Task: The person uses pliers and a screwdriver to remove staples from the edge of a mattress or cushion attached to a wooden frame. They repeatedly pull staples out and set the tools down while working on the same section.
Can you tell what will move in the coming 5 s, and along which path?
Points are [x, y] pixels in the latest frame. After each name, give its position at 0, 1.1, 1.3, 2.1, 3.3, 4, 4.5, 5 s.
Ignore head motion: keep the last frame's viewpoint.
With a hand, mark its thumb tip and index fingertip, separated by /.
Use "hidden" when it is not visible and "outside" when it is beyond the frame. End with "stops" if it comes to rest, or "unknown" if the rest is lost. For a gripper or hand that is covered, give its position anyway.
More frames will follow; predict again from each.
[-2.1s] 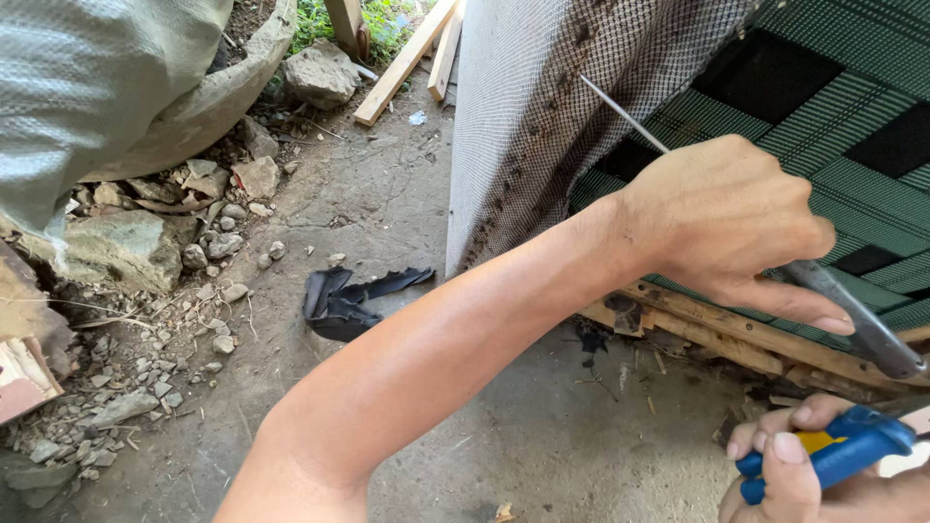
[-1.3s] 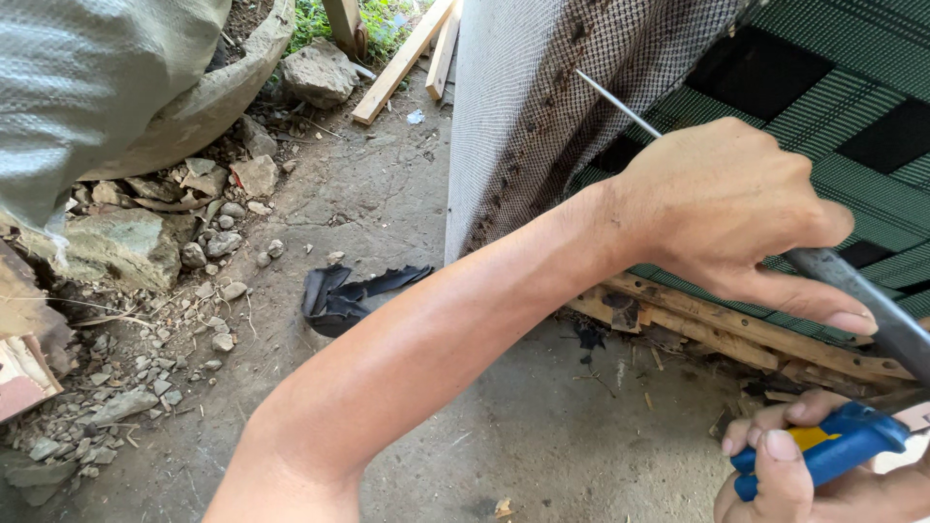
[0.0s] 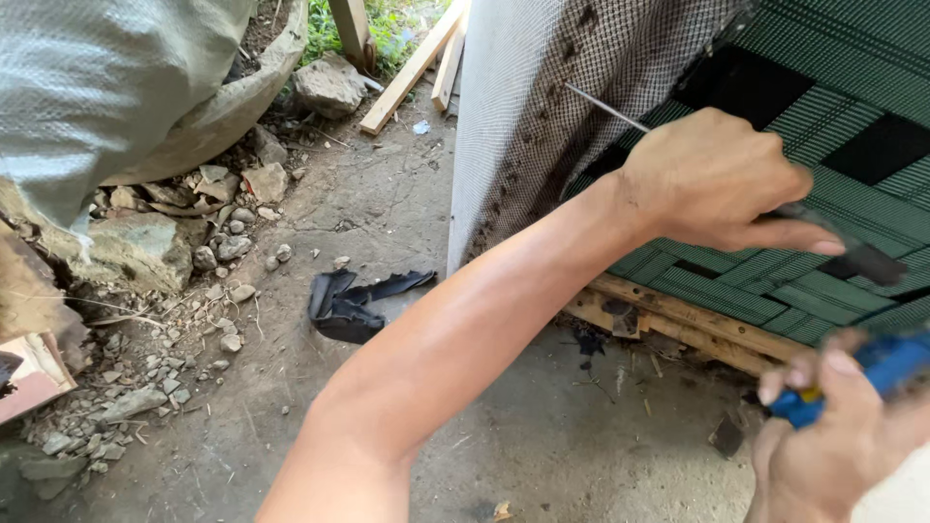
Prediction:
black-handled screwdriver: [734, 180] [542, 319] [393, 418] [417, 487] [441, 514] [451, 522] outside [437, 519]
blue and yellow needle-nose pliers: [886, 366] [816, 395] [677, 298] [679, 169] [606, 206] [623, 195] [674, 162] [654, 178]
left hand: [821, 254]/[736, 205] [607, 358]/[538, 332] [464, 452]/[415, 441] [471, 484]/[440, 488] [490, 521]/[459, 519] stops
right hand: [843, 382]/[898, 362] [736, 393]/[774, 344] [639, 323]/[633, 272] [696, 200]/[695, 144] [601, 197]/[558, 232] [596, 212]/[604, 217] [643, 186]/[679, 214] [627, 185]/[603, 215]

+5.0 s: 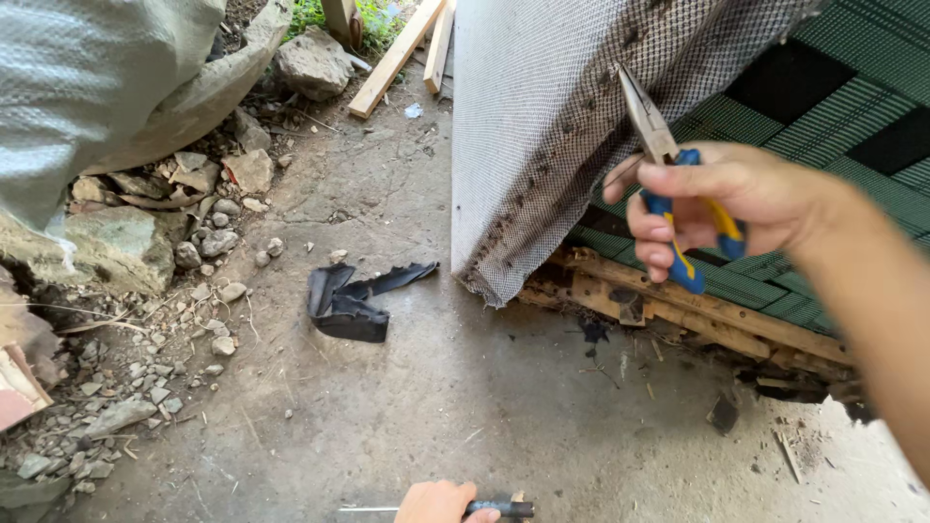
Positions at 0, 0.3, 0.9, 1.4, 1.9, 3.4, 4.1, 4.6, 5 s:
black-handled screwdriver: [439, 508] [450, 513] [450, 511] [448, 518] [449, 520] outside outside outside [440, 505]
blue and yellow needle-nose pliers: [670, 167] [581, 188] [664, 197] [700, 140] [657, 137] [644, 166] [629, 211] [619, 207] [600, 338]
left hand: [495, 513]/[459, 512] [487, 512]/[471, 509] [489, 514]/[469, 511] [481, 521]/[469, 514] [500, 522]/[471, 520] outside outside outside [497, 509]/[464, 511]
right hand: [645, 175]/[615, 204] [591, 165]/[539, 198] [646, 212]/[621, 190] [699, 177]/[671, 159] [630, 140]/[660, 146] [608, 170]/[643, 174] [604, 224]/[592, 241] [592, 233]/[597, 225] [600, 367]/[552, 345]

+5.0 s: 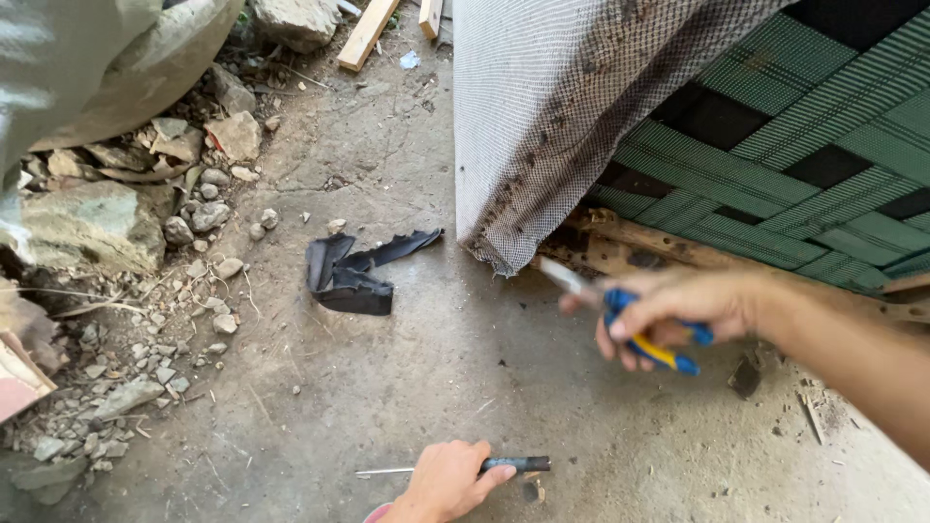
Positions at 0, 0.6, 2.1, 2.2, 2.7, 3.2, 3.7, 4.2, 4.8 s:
black-handled screwdriver: [455, 468] [446, 469] [449, 480] [448, 482] [453, 491] stops
blue and yellow needle-nose pliers: [616, 304] [629, 157] [653, 134] [656, 122] [637, 129] [600, 199] [626, 150] [635, 156] [636, 135]
left hand: [511, 470]/[479, 472] [502, 471]/[468, 472] [506, 487]/[472, 485] [506, 489]/[472, 487] [509, 500]/[476, 494] stops
right hand: [617, 335]/[565, 311] [634, 208]/[590, 165] [634, 162]/[633, 147] [640, 149]/[654, 147] [612, 143]/[642, 144] [588, 223]/[595, 226] [600, 172]/[592, 201] [602, 171]/[595, 189] [587, 131]/[628, 125]

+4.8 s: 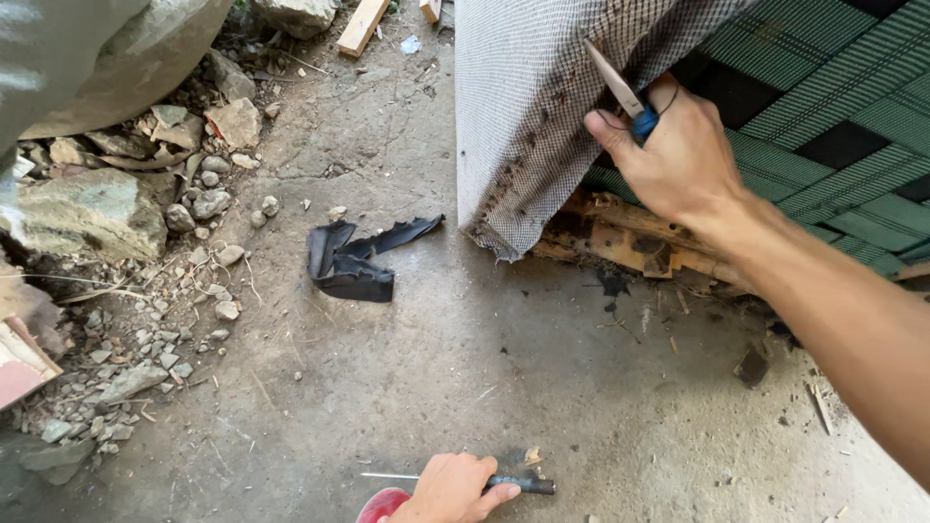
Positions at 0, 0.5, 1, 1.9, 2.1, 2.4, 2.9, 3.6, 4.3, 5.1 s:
black-handled screwdriver: [459, 481] [457, 482] [459, 481] [455, 477] [460, 478] [456, 482] [452, 479] [458, 483] [450, 364] [631, 207]
blue and yellow needle-nose pliers: [641, 118] [585, 225] [631, 163] [668, 134] [650, 134] [621, 175] [642, 182] [556, 204] [669, 314] [763, 330]
left hand: [515, 490]/[483, 485] [513, 491]/[479, 487] [516, 489]/[482, 488] [513, 484]/[478, 484] [517, 486]/[483, 485] [512, 486]/[478, 485] [511, 488]/[476, 486] [516, 491]/[480, 490] [517, 382]/[474, 375] [678, 271]/[678, 235]
right hand: [590, 113]/[633, 108] [566, 252]/[575, 254] [616, 196]/[636, 198] [665, 163]/[688, 154] [628, 165]/[658, 155] [613, 166]/[587, 224] [627, 220]/[639, 218] [548, 193]/[518, 209] [643, 314]/[633, 308] [754, 319]/[746, 306]

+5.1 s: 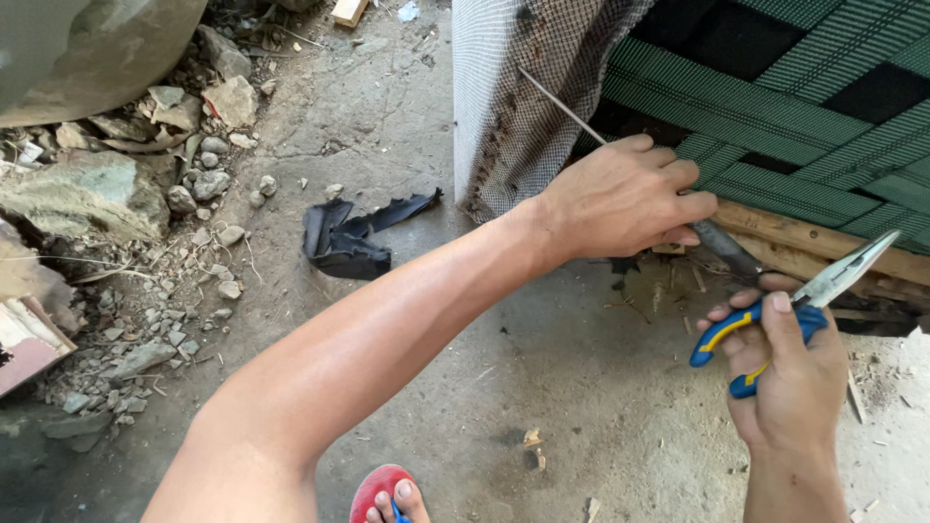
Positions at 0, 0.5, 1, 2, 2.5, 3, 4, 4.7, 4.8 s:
black-handled screwdriver: [642, 177] [652, 170] [604, 147] [481, 360] [488, 385] [473, 373] stops
blue and yellow needle-nose pliers: [788, 309] [771, 314] [741, 315] [616, 148] [620, 152] [628, 145] [594, 192] [623, 144] [618, 146]
left hand: [693, 246]/[694, 207] [707, 238]/[707, 199] [640, 208]/[618, 186] [501, 397]/[488, 376] [487, 400]/[494, 394] [481, 400]/[488, 401] stops
right hand: [779, 297]/[771, 283] [759, 303]/[749, 288] [725, 308]/[713, 294] [613, 181]/[603, 156] [611, 182]/[605, 161] [617, 173]/[619, 162] [569, 213]/[566, 200] [590, 168]/[611, 178] [585, 165]/[610, 173]

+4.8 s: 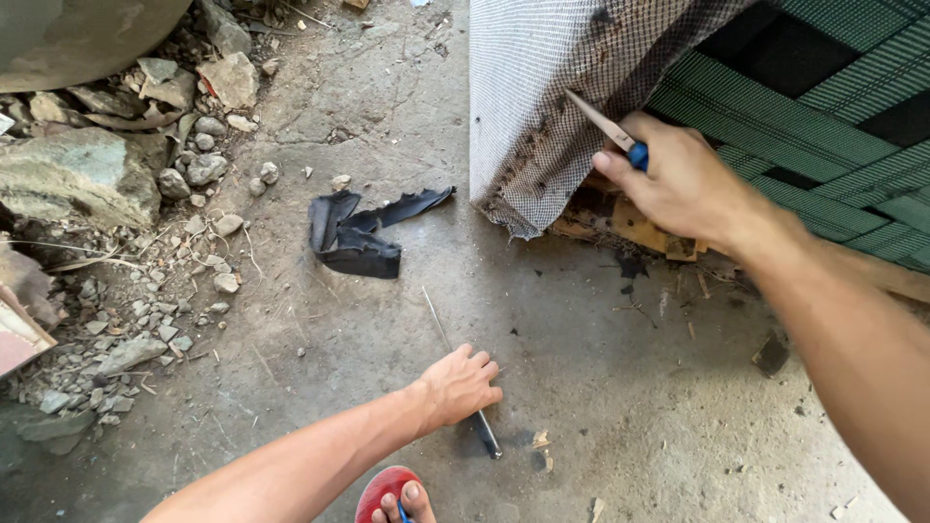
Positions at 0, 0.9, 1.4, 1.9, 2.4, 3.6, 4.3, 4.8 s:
black-handled screwdriver: [461, 372] [458, 374] [484, 381] [485, 378] [481, 357] [474, 362] [480, 357] [470, 354]
blue and yellow needle-nose pliers: [632, 150] [623, 161] [610, 167] [627, 160] [723, 146] [651, 128] [635, 131] [517, 124]
grey checked upholstery fabric: [567, 49] [567, 49] [567, 49] [567, 49] [567, 49] [588, 40] [586, 33] [536, 24]
left hand: [475, 400]/[481, 398] [477, 399]/[482, 398] [501, 408]/[506, 404] [499, 407]/[507, 403] [508, 390]/[513, 375] [502, 400]/[505, 378] [507, 393]/[511, 371] [497, 393]/[500, 371]
right hand: [598, 167]/[621, 176] [595, 176]/[606, 176] [595, 185]/[614, 184] [596, 182]/[592, 170] [671, 123]/[677, 111] [609, 121]/[606, 122] [577, 126]/[583, 111] [493, 122]/[502, 118]

